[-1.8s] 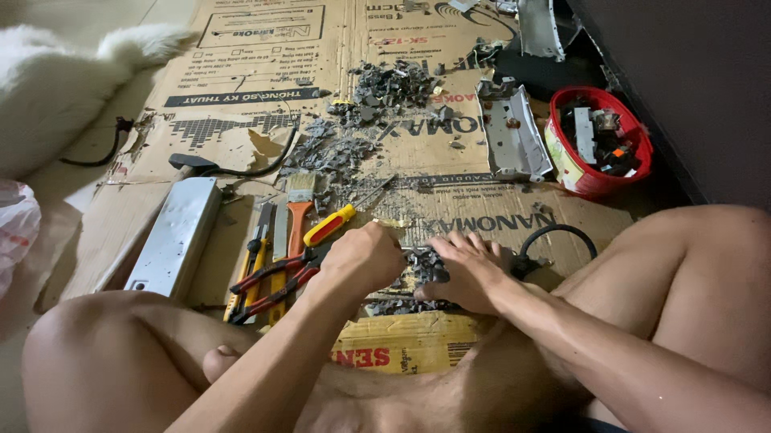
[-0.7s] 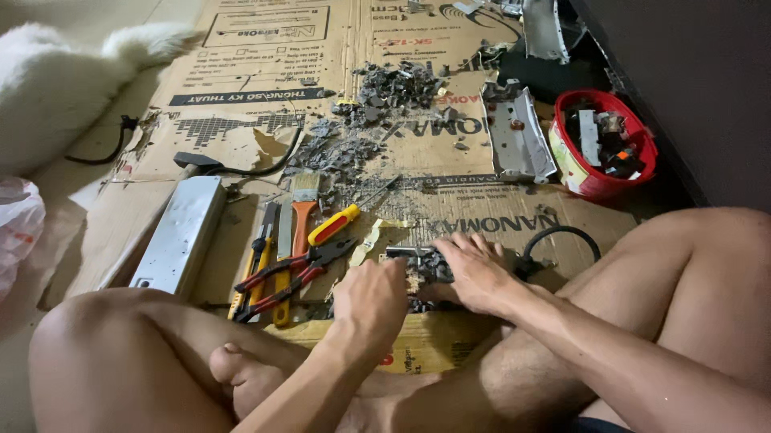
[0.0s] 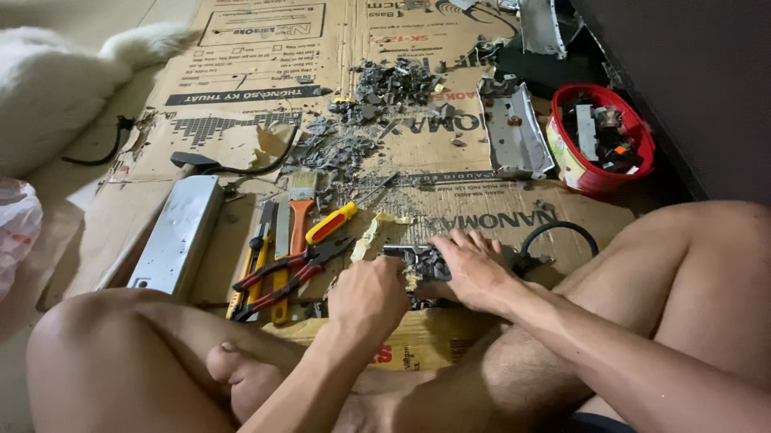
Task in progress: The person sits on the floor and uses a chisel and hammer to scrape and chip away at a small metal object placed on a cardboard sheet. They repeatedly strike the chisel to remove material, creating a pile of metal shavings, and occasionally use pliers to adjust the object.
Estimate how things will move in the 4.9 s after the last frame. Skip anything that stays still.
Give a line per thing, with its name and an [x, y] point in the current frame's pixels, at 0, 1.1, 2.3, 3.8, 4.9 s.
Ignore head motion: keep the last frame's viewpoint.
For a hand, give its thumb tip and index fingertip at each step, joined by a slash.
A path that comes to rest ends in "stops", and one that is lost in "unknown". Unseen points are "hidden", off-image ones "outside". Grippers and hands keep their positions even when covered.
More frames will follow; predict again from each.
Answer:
screwdriver with amber handle: hidden hidden [404, 310] [391, 328] [398, 330]
left hand: [389, 278]/[393, 291] [392, 273]/[401, 285] [389, 284]/[400, 279] [377, 297]/[389, 294] [391, 293]/[399, 271]
right hand: [432, 280]/[429, 243] [426, 284]/[429, 241] [427, 282]/[431, 238] [391, 273]/[378, 262] [436, 292]/[439, 234]

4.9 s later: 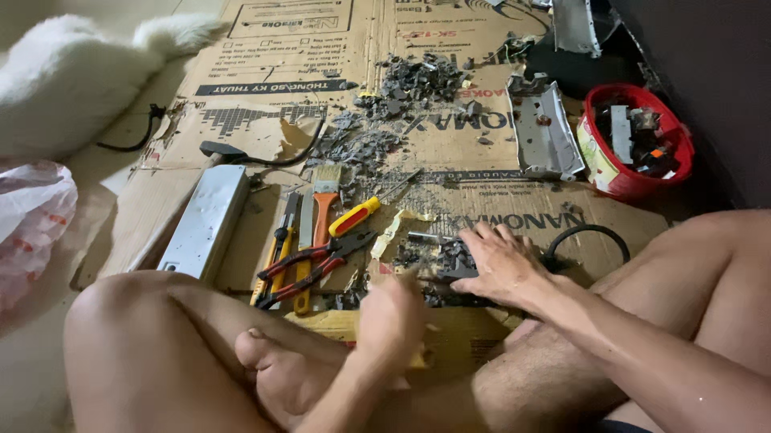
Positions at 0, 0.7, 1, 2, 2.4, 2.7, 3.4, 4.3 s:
screwdriver with amber handle: [416, 327] [391, 291] [395, 286] [407, 287] [405, 280] [403, 274] [400, 263] hidden
left hand: [410, 290]/[418, 269] [401, 286]/[412, 281] [402, 285]/[406, 274] [406, 295]/[419, 297] [407, 271]/[405, 289] [394, 292]/[406, 290] [393, 287]/[399, 276] [410, 275]/[417, 268]

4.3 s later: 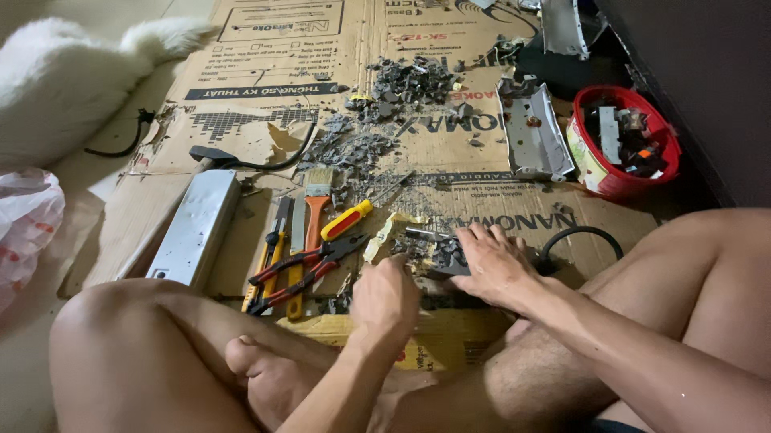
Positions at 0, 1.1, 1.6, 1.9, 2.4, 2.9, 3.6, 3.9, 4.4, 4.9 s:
gray metal power supply with black cable: [473, 256] [475, 264] [476, 261] [476, 261] [475, 259] [482, 247] [480, 250] [477, 248] [480, 248] [488, 246]
left hand: [405, 277]/[413, 270] [396, 288]/[397, 284] [390, 273]/[396, 277] [391, 264]/[396, 265] [379, 267]/[388, 269] [394, 294]/[394, 295] [390, 285]/[402, 274] [384, 288]/[389, 291] [399, 287]/[412, 273] [397, 283]/[409, 281]
right hand: [456, 284]/[461, 238] [460, 287]/[461, 247] [443, 279]/[457, 242] [460, 277]/[454, 242] [451, 284]/[455, 247] [485, 279]/[460, 236] [453, 292]/[446, 231] [453, 290]/[443, 229] [459, 283]/[454, 232] [445, 295]/[443, 225]

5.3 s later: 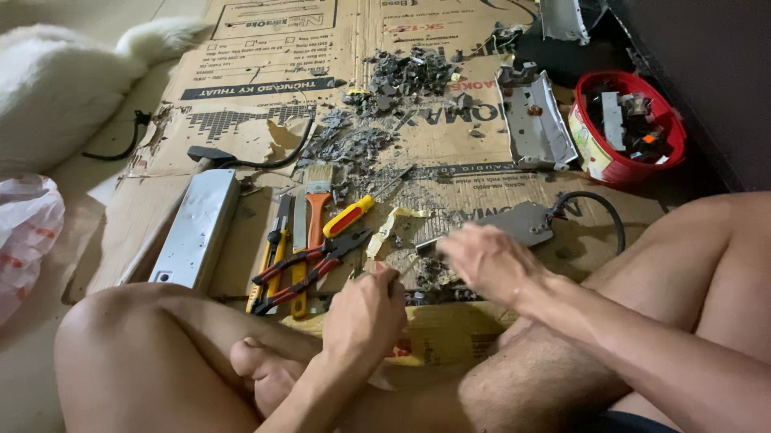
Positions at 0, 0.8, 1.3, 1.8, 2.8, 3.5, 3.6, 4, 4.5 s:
gray metal power supply with black cable: [492, 236] [510, 212] [503, 238] [504, 239] [501, 238] [499, 239] stops
screwdriver with amber handle: [395, 315] [412, 289] [412, 289] [412, 289] [412, 289] [412, 289] [409, 298] [427, 275] hidden
paintbrush with orange handle: [317, 201] [314, 201] [316, 205] [328, 195] [391, 229] [329, 194] [333, 184] stops
red and black pliers: [308, 265] [326, 258] [329, 272] stops
left hand: [390, 285]/[395, 301] [307, 240]/[310, 238] [319, 240]/[302, 239] [330, 236]/[314, 241] [390, 248]/[402, 257] [407, 295]/[371, 277] [383, 302]/[379, 300] [403, 290]/[409, 284] [433, 269]/[425, 279]
right hand: [456, 251]/[444, 253] [488, 245]/[505, 189] [493, 266]/[494, 219] [491, 267]/[500, 215] [487, 267]/[496, 221] [463, 261]/[475, 206] [465, 270]/[468, 208] [465, 277]/[469, 218] [480, 268]/[469, 230]

